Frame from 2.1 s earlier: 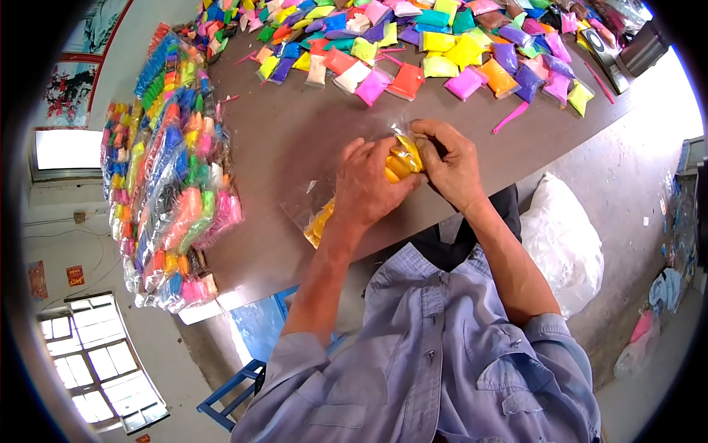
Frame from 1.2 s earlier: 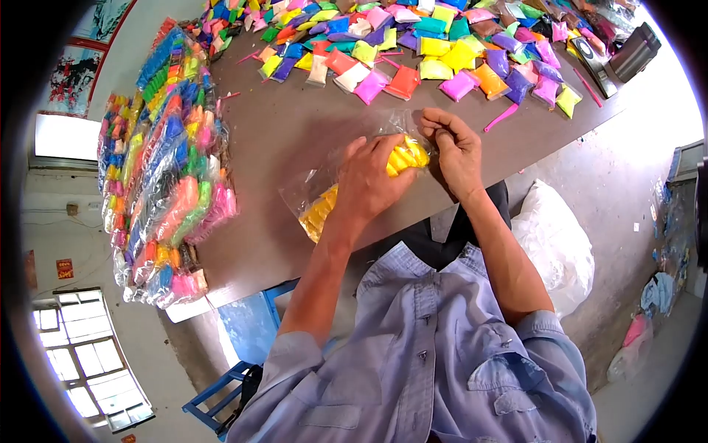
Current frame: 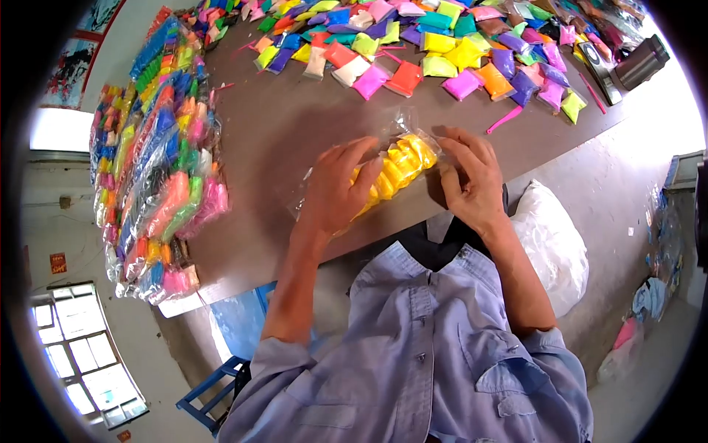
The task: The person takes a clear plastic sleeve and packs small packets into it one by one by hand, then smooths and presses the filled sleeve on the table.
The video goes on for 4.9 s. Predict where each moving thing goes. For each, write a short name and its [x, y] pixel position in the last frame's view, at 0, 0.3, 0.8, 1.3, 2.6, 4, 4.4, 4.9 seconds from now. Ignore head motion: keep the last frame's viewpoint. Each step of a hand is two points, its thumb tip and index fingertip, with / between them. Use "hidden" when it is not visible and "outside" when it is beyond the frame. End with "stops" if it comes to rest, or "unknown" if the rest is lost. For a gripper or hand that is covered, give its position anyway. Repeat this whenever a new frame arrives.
clear plastic sleeve of yellow packets: [372, 184] [357, 191] [351, 195] [356, 193] [355, 186] [344, 201] [356, 197] [347, 202]
left hand: [376, 161]/[370, 139] [359, 177]/[356, 168] [355, 176]/[353, 172] [359, 175]/[354, 178] [355, 180]/[346, 172] [304, 199]/[293, 190] [298, 193]/[297, 191] [305, 221]/[306, 216]
right hand: [453, 167]/[443, 143] [388, 174]/[372, 152] [376, 165]/[376, 161] [391, 156]/[385, 145] [363, 184]/[338, 156] [339, 196]/[334, 193] stops

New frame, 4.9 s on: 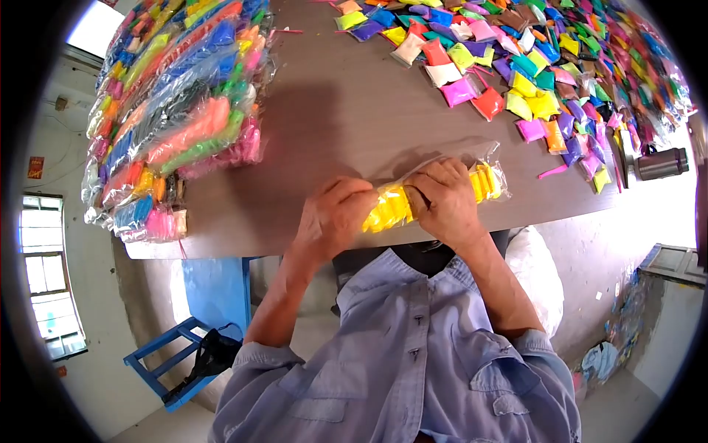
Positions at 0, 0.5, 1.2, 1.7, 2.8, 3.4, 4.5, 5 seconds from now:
clear plastic sleeve of yellow packets: [420, 197] [416, 195] [415, 198] [423, 193] [423, 184] [430, 186] [427, 187] [424, 187]
left hand: [367, 202]/[371, 197] [358, 222]/[371, 207] [389, 231]/[386, 205] [378, 223]/[377, 200] [377, 219]/[369, 196] [379, 218]/[371, 197] [376, 217]/[385, 190] [369, 220]/[369, 195]
right hand: [415, 189]/[413, 181] [413, 188]/[416, 181] [418, 198]/[416, 191] [476, 176]/[469, 159] [473, 168]/[473, 157] [488, 166]/[486, 157] [471, 202]/[477, 172] [469, 199]/[477, 175]

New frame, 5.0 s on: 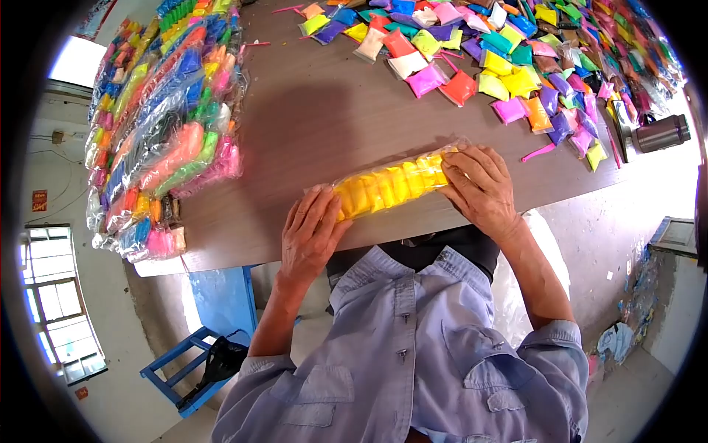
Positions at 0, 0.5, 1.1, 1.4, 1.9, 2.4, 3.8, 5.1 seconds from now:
clear plastic sleeve of yellow packets: [393, 185] [385, 188] [386, 188] [390, 184] [387, 186] [382, 189] [339, 212] [264, 214]
left hand: [344, 222]/[339, 199] [332, 226]/[322, 204] [368, 226]/[351, 193] [413, 215]/[409, 172] [349, 222]/[337, 186] [310, 205]/[314, 193] [302, 246]/[290, 228] [215, 183]/[221, 198]
right hand: [442, 192]/[447, 167] [444, 187]/[443, 167] [438, 190]/[432, 172] [438, 193]/[431, 173] [440, 190]/[432, 172] [441, 188]/[432, 171] [418, 197]/[402, 183] [299, 219]/[310, 205]

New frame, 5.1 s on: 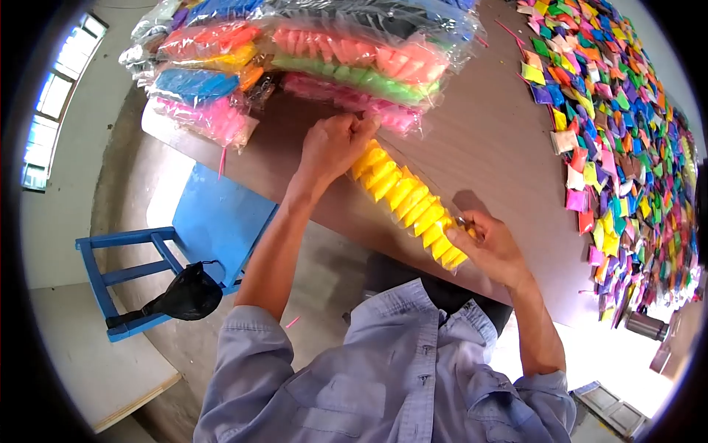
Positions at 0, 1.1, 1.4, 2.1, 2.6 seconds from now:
clear plastic sleeve of yellow packets: [407, 199] [381, 184] [381, 185] [330, 126] [330, 128]
left hand: [375, 121]/[354, 136] [335, 225]/[307, 191] [321, 213]/[303, 181] [274, 125]/[270, 106] [300, 145]/[292, 118]
right hand: [449, 235]/[453, 224] [349, 224]/[336, 242] [453, 204]/[467, 174] [379, 170]/[392, 134] [390, 177]/[406, 142]

